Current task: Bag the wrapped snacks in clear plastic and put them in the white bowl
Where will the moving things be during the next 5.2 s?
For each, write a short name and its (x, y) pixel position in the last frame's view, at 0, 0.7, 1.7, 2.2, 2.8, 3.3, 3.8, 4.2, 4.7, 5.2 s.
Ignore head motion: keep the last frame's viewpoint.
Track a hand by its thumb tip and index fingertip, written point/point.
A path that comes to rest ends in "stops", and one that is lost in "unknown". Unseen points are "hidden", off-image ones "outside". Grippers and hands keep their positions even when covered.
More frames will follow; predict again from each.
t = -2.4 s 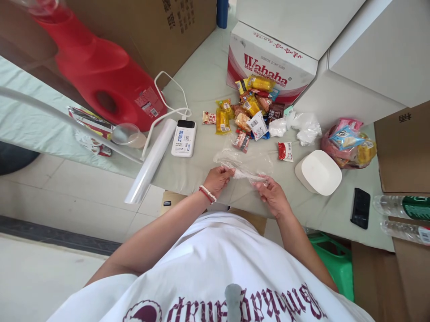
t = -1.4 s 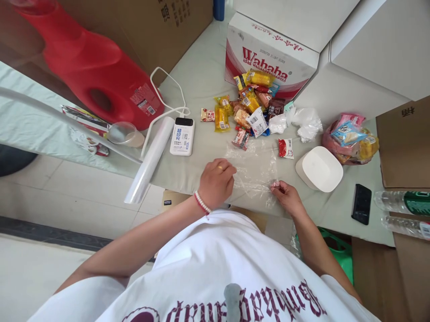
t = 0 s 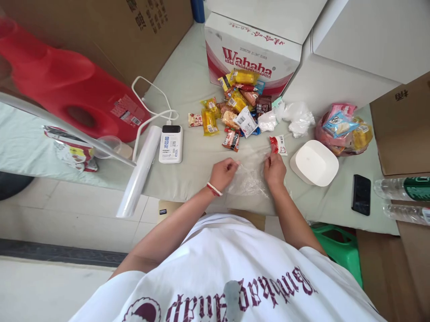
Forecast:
clear plastic sheet: (249, 174) (246, 166) (241, 180) (235, 181) (232, 181) (230, 173) (222, 168) (222, 167) (224, 167) (214, 168)
red and white snack packet: (278, 145) (278, 145) (275, 145) (230, 176) (236, 178) (236, 178) (236, 177) (231, 176) (234, 178) (224, 174)
left hand: (239, 162)/(234, 172) (229, 175)/(230, 165) (210, 195)/(223, 178) (201, 193)/(221, 171) (194, 202)/(209, 190) (200, 184)/(201, 189) (191, 182)/(193, 179) (222, 193)/(229, 188) (228, 181)/(233, 172) (210, 177)/(218, 177)
right hand: (267, 159)/(265, 156) (246, 174)/(247, 170) (276, 148)/(283, 146) (237, 182)/(231, 169) (255, 217)/(248, 202) (263, 182)/(260, 185) (245, 172)/(242, 166) (236, 171)/(234, 172) (239, 156)/(239, 151) (233, 186)/(219, 180)

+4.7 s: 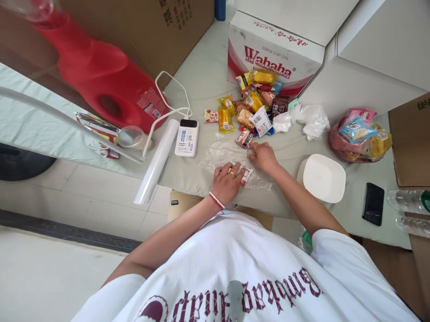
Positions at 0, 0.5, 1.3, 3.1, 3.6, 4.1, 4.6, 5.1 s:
clear plastic sheet: (236, 164) (227, 164) (240, 169) (409, 115) (398, 120) (386, 125) stops
red and white snack packet: (245, 175) (236, 171) (240, 169) (409, 115) (398, 120) (386, 125) stops
clear plastic sheet: hidden hidden hidden hidden (313, 130) (310, 129) (252, 175) (249, 172)
left hand: (240, 178)/(245, 170) (222, 172)/(230, 173) (245, 177)/(247, 176) (211, 195)/(210, 194) (195, 201)/(195, 201) (179, 212)/(181, 212) (259, 182)/(253, 163) (239, 157)/(234, 163)
right hand: (251, 154)/(250, 149) (244, 183)/(230, 176) (243, 189)/(236, 188) outside (396, 106)/(396, 106) (317, 137)/(313, 138) (261, 180)/(261, 185) (276, 158)/(262, 163)

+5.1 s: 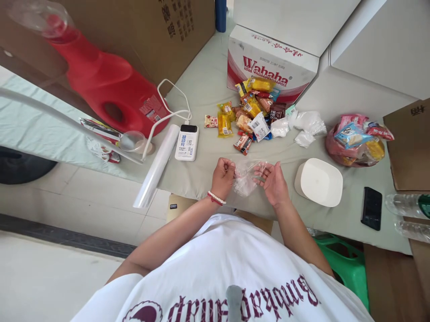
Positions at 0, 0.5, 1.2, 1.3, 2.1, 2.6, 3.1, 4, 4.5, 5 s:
white snack packet with barcode: (259, 126) (259, 126) (259, 126) (259, 126) (259, 126) (259, 126) (259, 126) (259, 126) (259, 124) (248, 163)
left hand: (237, 162)/(232, 167) (235, 157)/(231, 162) (234, 164)/(231, 169) (226, 163)/(224, 168) (227, 161)/(222, 147) (222, 160)/(216, 153) (221, 163)/(218, 168) (229, 173)/(231, 160) (230, 181)/(231, 165) (231, 181)/(229, 162)
right hand: (273, 163)/(260, 167) (267, 160)/(266, 161) (267, 161)/(264, 162) (271, 160)/(269, 163) (293, 164)/(288, 160) (280, 156)/(275, 157) (278, 158)/(275, 161) (265, 189)/(269, 178) (259, 137)/(268, 119) (253, 173)/(251, 153)

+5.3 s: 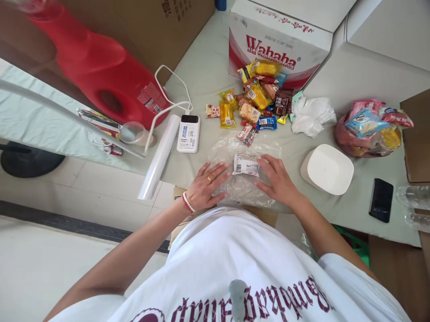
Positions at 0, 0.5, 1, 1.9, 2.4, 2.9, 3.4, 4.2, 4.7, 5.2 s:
clear plastic sheet: (245, 174) (245, 165) (246, 158) (244, 163) (257, 162) (255, 161) (243, 157) (261, 161) outside (409, 135)
white snack packet with barcode: (246, 165) (246, 165) (246, 165) (245, 164) (253, 162) (252, 160) (243, 157) (261, 161) outside (409, 135)
left hand: (226, 194)/(232, 173) (220, 166)/(217, 175) (213, 149)/(210, 138) (211, 138)/(209, 133) (247, 162)/(251, 161) (256, 173)/(257, 169) (251, 173)/(256, 171) (258, 186)/(270, 172) (223, 179)/(232, 173) (224, 182)/(233, 177)
right hand: (254, 185)/(253, 162) (270, 185)/(266, 188) (254, 142)/(256, 128) (256, 173)/(240, 167) (253, 175)/(243, 173) (270, 165)/(274, 157) (248, 154)/(247, 156) (265, 163)/(262, 161) outside unknown

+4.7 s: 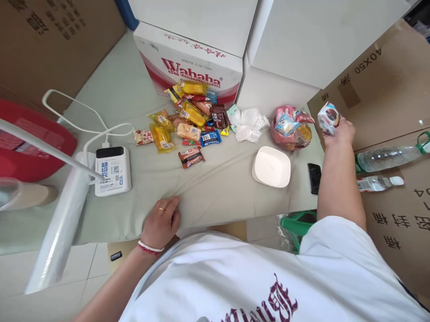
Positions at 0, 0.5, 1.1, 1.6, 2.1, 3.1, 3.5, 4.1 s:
clear plastic sheet: (329, 117) (315, 128) (302, 138) stops
white snack packet with barcode: (329, 117) (315, 128) (302, 138) stops
clear plastic sheet: hidden hidden (247, 134) (247, 134) (246, 133) (241, 138) (223, 173) (198, 186)
left hand: (174, 210)/(183, 200) (177, 212)/(187, 203) (177, 213)/(187, 202) (179, 211)/(187, 204) (175, 212)/(184, 207) (169, 220)/(177, 218) (206, 200)/(203, 193) (183, 194)/(184, 195)

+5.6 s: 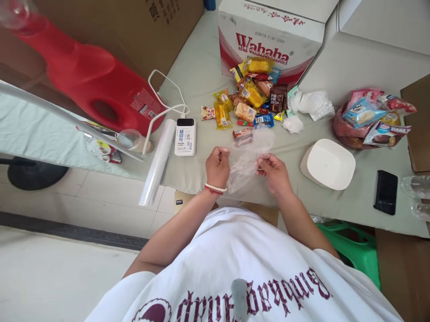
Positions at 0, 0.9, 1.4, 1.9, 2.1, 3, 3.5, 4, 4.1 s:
clear plastic sheet: (249, 161) (241, 165) (250, 165) (252, 164) (252, 169) (249, 172) stops
red and brown snack packet: (243, 136) (243, 136) (243, 136) (243, 136) (243, 136) (262, 120) (270, 136) (247, 164) (248, 165)
blue snack packet: (264, 121) (264, 121) (264, 121) (264, 121) (264, 121) (259, 123) (260, 135) (240, 165) (240, 165)
left hand: (228, 147)/(229, 155) (205, 153)/(205, 158) (221, 188)/(226, 170) (239, 164)/(240, 150) (238, 176)/(235, 157) (239, 182)/(237, 163) (240, 168)/(237, 152) (230, 175)/(228, 156) (227, 182)/(232, 167)
right hand: (256, 159)/(258, 159) (273, 164)/(274, 164) (281, 169)/(281, 164) (257, 193)/(252, 178) (274, 196)/(267, 187) (267, 128)/(264, 114) (267, 146)/(266, 134) (250, 171)/(245, 155) (252, 175)/(247, 154)

